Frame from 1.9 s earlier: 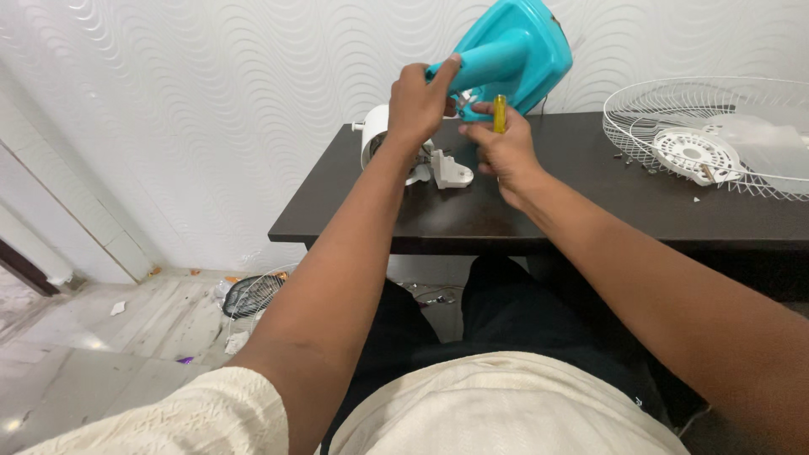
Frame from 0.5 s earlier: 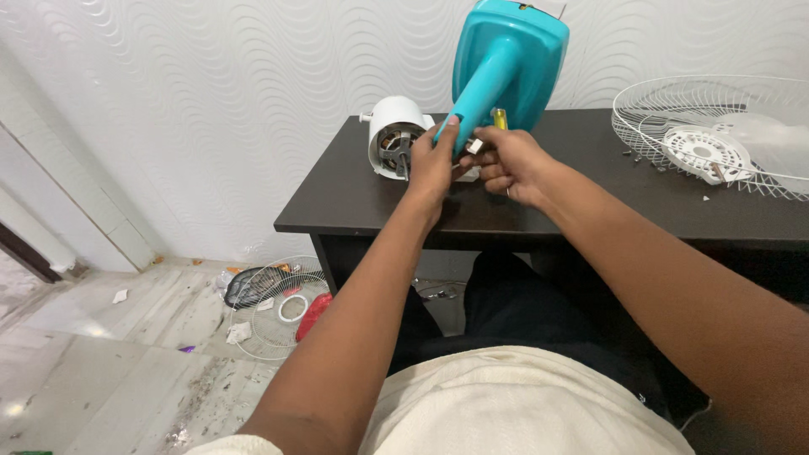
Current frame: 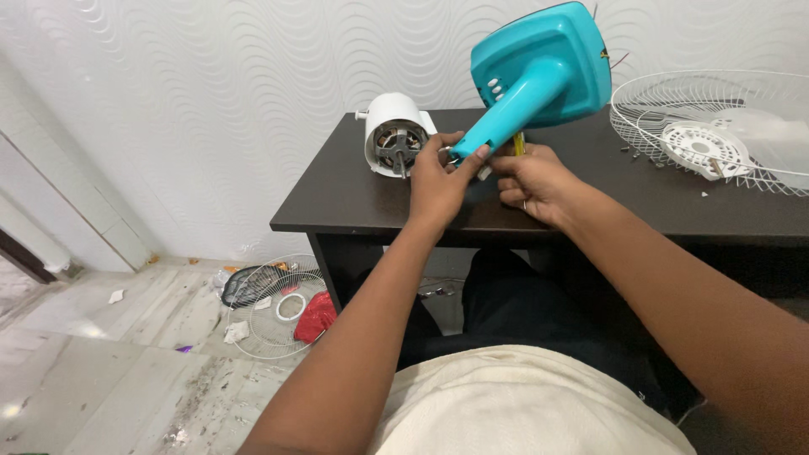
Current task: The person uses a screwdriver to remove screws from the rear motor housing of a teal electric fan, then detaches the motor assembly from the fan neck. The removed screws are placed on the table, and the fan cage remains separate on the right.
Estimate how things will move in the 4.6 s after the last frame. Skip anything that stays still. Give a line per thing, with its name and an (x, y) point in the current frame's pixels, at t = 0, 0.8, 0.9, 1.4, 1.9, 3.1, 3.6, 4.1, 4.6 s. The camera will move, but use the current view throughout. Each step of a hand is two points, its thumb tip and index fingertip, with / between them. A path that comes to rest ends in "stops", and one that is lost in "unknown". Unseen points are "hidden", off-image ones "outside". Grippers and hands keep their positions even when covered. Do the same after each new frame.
teal fan stand with base: (537, 82) (470, 68) (478, 70) (515, 74) (519, 72) (519, 65) (530, 67) (510, 72) (510, 73)
yellow-handled screwdriver: (520, 145) (484, 130) (497, 126) (526, 135) (513, 120) (500, 113) (506, 108) (516, 162) (508, 156)
white plastic knob bolt: (484, 172) (490, 167) (490, 167) (494, 164) (496, 163) (499, 164) (497, 167) (491, 161) (488, 159)
left hand: (483, 152)/(460, 141) (457, 145)/(457, 141) (465, 144)/(458, 143) (489, 154)/(461, 147) (490, 152)/(461, 144) (491, 153)/(467, 145) (491, 156)/(466, 144) (483, 150)/(461, 145) (478, 148)/(455, 145)
right hand: (493, 161)/(497, 159) (474, 134)/(465, 122) (480, 126)/(471, 119) (525, 130)/(511, 126) (501, 116)/(499, 120) (486, 115)/(494, 125) (496, 104)/(503, 118) (494, 181)/(504, 153) (488, 161)/(492, 163)

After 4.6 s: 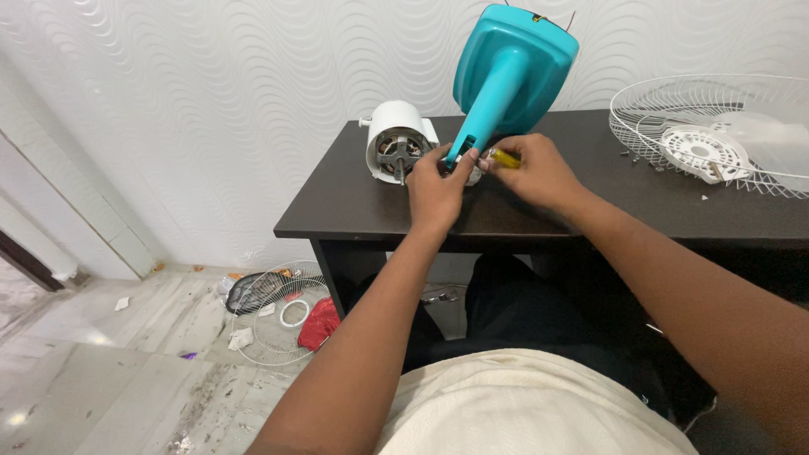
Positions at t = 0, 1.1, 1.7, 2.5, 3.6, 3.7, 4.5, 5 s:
teal fan stand with base: (507, 76) (497, 76) (492, 76) (497, 76) (491, 79) (498, 81) (506, 82) (509, 84)
yellow-handled screwdriver: (506, 158) (509, 147) (507, 168) (510, 170) (501, 156) (490, 161) (504, 155) (530, 149)
left hand: (475, 151)/(453, 148) (469, 147)/(451, 150) (468, 146)/(452, 151) (468, 146)/(452, 151) (461, 146)/(443, 144) (460, 146)/(444, 143) (467, 160)/(463, 163) (480, 167)/(469, 166)
right hand: (486, 164)/(490, 166) (473, 148)/(480, 163) (490, 143)/(487, 164) (483, 146)/(481, 167) (475, 163)/(487, 166) (484, 165)/(489, 157) (482, 156)/(486, 177) (500, 157)/(497, 162)

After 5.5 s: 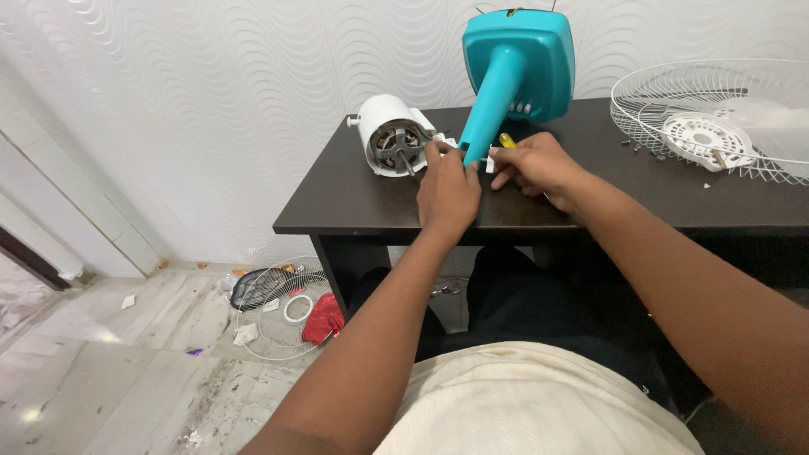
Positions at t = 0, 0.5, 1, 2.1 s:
teal fan stand with base: (508, 73) (524, 73) (527, 72) (531, 75)
right hand: (490, 151)/(495, 173) (486, 161)/(502, 157) (501, 154)/(502, 175) (501, 148)/(502, 170)

